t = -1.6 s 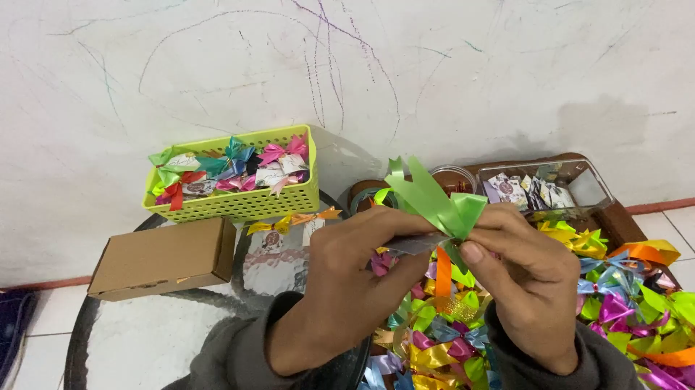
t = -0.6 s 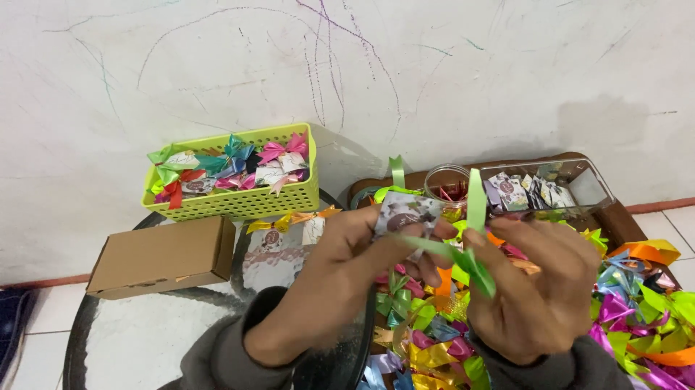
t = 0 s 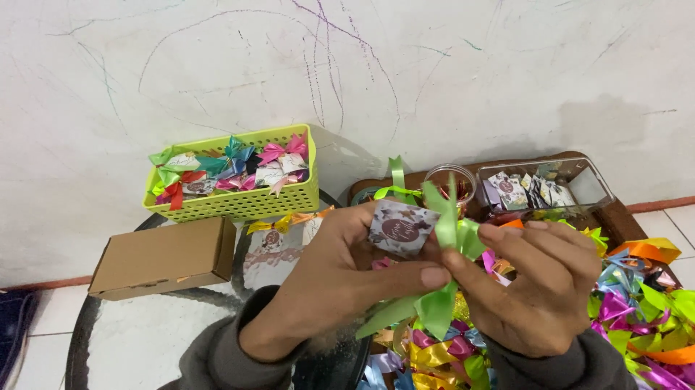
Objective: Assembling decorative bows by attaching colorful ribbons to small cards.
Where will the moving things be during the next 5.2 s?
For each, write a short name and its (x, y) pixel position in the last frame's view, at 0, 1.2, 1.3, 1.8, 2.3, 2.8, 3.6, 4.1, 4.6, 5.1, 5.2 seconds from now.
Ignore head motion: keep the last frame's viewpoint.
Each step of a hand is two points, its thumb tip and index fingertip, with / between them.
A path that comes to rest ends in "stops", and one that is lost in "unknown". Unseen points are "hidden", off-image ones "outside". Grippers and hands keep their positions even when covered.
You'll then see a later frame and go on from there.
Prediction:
light green ribbon bow: (447, 262) (449, 247) (450, 245) (466, 235) (465, 232) (461, 238) (455, 250) (458, 257) (460, 262) (461, 254) (461, 253)
small floral printed card: (402, 229) (401, 261) (401, 261) (407, 224) (413, 247) (409, 259) (416, 266) (421, 271) (416, 264) (410, 256) (410, 255)
left hand: (445, 272)/(443, 251) (451, 258)/(443, 246) (447, 259)/(439, 235) (430, 231)/(431, 228) (436, 251)/(446, 238) (444, 254)/(457, 236) (444, 264)/(456, 250) (460, 273)/(460, 263) (452, 265)/(451, 268) (457, 260)/(457, 251) (457, 262)/(459, 244)
right hand: (451, 265)/(447, 259) (466, 253)/(464, 245) (463, 254)/(460, 244) (487, 239)/(485, 222) (481, 238)/(483, 236) (476, 242)/(473, 241) (466, 254)/(466, 232) (470, 260)/(466, 250) (469, 269)/(466, 255) (467, 267)/(462, 256) (466, 267)/(460, 251)

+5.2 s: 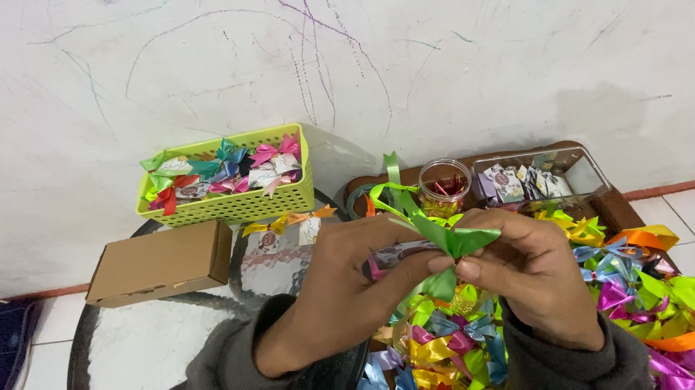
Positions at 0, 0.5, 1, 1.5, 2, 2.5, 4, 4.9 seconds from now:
light green ribbon bow: (452, 249) (448, 256) (457, 255) (454, 252) (446, 246) (448, 240) (468, 245) (469, 241)
small floral printed card: (400, 253) (407, 258) (414, 255) (409, 248) (403, 253) (408, 251) (429, 254) (439, 247)
left hand: (447, 258)/(449, 240) (436, 258)/(446, 246) (448, 263)/(451, 243) (442, 257)/(437, 236) (448, 262)/(435, 245) (431, 248)/(425, 231) (442, 254)/(432, 252) (433, 261)/(438, 242)
right hand: (459, 263)/(452, 246) (454, 272)/(451, 258) (460, 272)/(460, 260) (457, 270)/(460, 247) (453, 264)/(469, 238) (446, 263)/(459, 241) (461, 241)/(468, 222) (473, 238)/(484, 226)

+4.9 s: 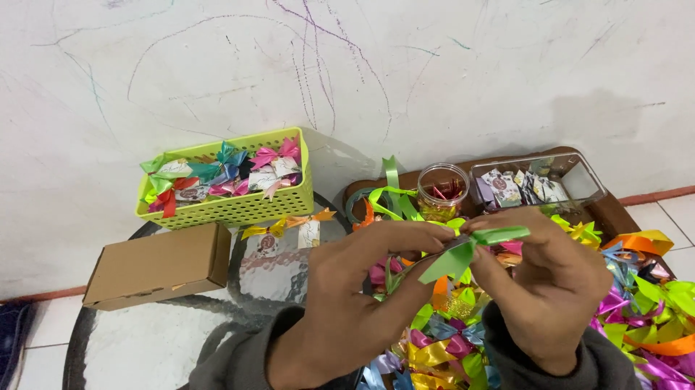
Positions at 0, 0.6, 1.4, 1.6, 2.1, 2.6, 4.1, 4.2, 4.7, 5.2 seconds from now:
light green ribbon bow: (469, 245) (467, 251) (473, 247) (471, 245) (471, 245) (467, 242) (460, 237) (459, 236) (456, 238) (451, 241)
small floral printed card: (440, 250) (450, 247) (434, 259) (431, 257) (424, 258) (427, 258) hidden hidden (409, 236) hidden
left hand: (434, 264)/(439, 245) (448, 266)/(458, 241) (443, 260)/(463, 239) (437, 259)/(462, 240) (444, 265)/(460, 239) (436, 261)/(460, 233) (433, 256)/(448, 231) (429, 254)/(446, 227) (426, 241)/(450, 217) (438, 252)/(449, 220)
right hand: (473, 242)/(484, 230) (468, 253)/(487, 245) (471, 252)/(492, 245) (471, 255)/(489, 237) (475, 253)/(497, 241) (474, 245)/(491, 241) (477, 242)/(487, 236) (476, 241)/(486, 232) (473, 238)/(474, 211) (467, 242)/(469, 228)

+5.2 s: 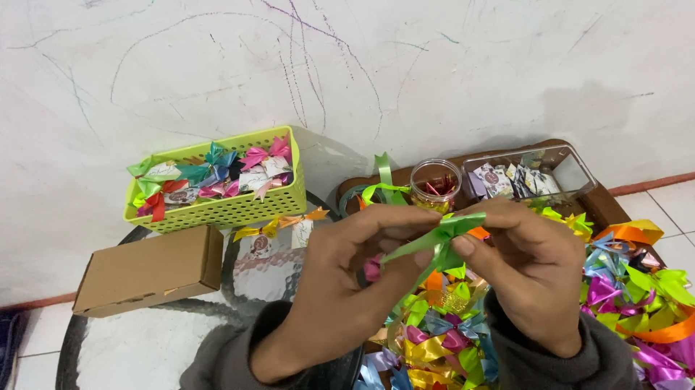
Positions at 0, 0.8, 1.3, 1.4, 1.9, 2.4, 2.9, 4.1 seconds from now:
light green ribbon bow: (443, 238) (434, 252) (427, 248) (427, 247) (428, 244) (427, 244) (441, 238) (384, 286)
small floral printed card: hidden hidden (379, 256) (379, 254) (392, 252) (405, 250) (418, 247) (397, 286)
left hand: (429, 251)/(440, 218) (435, 259)/(432, 244) (429, 249)/(434, 236) (432, 248)/(438, 234) (430, 246)/(441, 230) (427, 245)/(437, 234) (421, 254)/(447, 225) (404, 262)/(407, 269)
right hand: (460, 239)/(461, 225) (448, 250)/(453, 243) (444, 259)/(451, 234) (443, 258)/(456, 234) (450, 249)/(455, 233) (449, 253)/(455, 226) (462, 236)/(471, 220) (409, 272)/(410, 262)

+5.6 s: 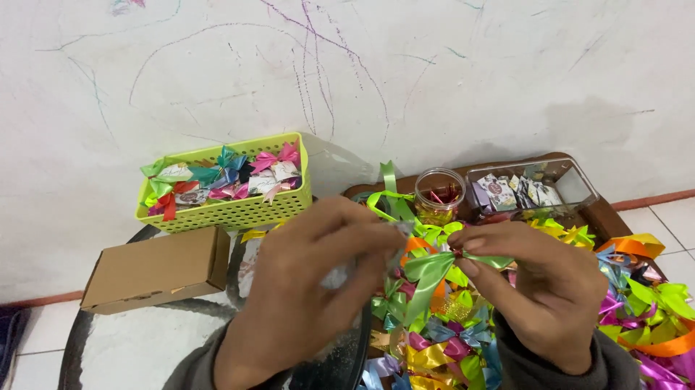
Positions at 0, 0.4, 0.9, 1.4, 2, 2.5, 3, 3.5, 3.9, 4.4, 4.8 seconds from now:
light green ribbon bow: (445, 263) (439, 274) (464, 281) (441, 268) (464, 276) (467, 277) (469, 283) (466, 293) (465, 278) (466, 284) (470, 295)
small floral printed card: (364, 258) (400, 260) (407, 262) (373, 264) (417, 259) (427, 259) (434, 265) (430, 265) (425, 258) (424, 267) (423, 279)
left hand: (391, 247)/(403, 238) (397, 273)/(417, 260) (436, 291)/(431, 271) (419, 268)/(423, 253) (439, 280)/(434, 255) (430, 278)/(445, 262) (432, 281)/(446, 272) (439, 291)/(440, 273) (436, 283)/(440, 266) (437, 289)/(441, 275) (441, 300)/(449, 285)
right hand: (463, 261)/(472, 249) (449, 282)/(461, 255) (451, 290)/(471, 255) (488, 326)/(473, 227) (460, 277)/(460, 259) (463, 272)/(461, 255) (464, 279)/(474, 264) (457, 287)/(466, 267) (457, 278)/(453, 258) (460, 283)/(460, 266) (458, 303)/(469, 286)

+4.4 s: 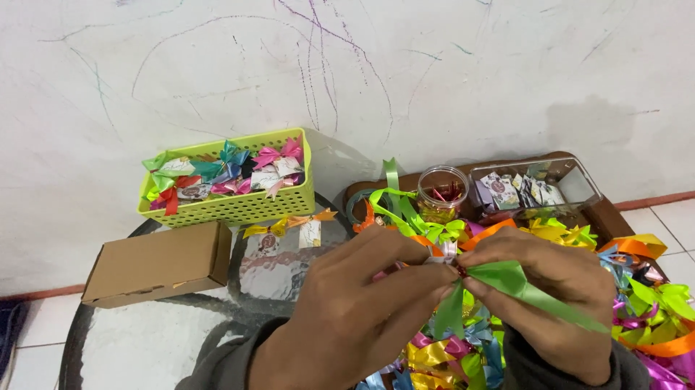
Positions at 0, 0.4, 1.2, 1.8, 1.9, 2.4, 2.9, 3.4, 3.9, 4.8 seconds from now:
light green ribbon bow: (474, 281) (477, 292) (481, 304) (482, 305) (482, 309) (486, 301) (495, 287) (469, 283) (455, 274) (452, 282)
small floral printed card: (432, 263) (430, 275) (445, 288) (446, 304) (446, 308) (441, 286) (386, 284) (373, 297) (404, 291) (390, 289)
left hand: (445, 285)/(449, 271) (449, 296)/(457, 282) (427, 307)/(457, 298) (420, 328)/(472, 315) (423, 324)/(474, 321) (430, 309)/(459, 297) (437, 285)/(434, 255) (446, 287)/(451, 277) (451, 289)/(451, 262) (438, 274)/(445, 271)
right hand: (466, 280)/(467, 263) (464, 300)/(475, 283) (469, 306)/(484, 299) (469, 308)/(482, 291) (470, 314)/(480, 299) (474, 306)/(473, 278) (499, 301)/(508, 272) (528, 310)/(493, 278) (469, 278)/(477, 249) (466, 274)/(457, 262)

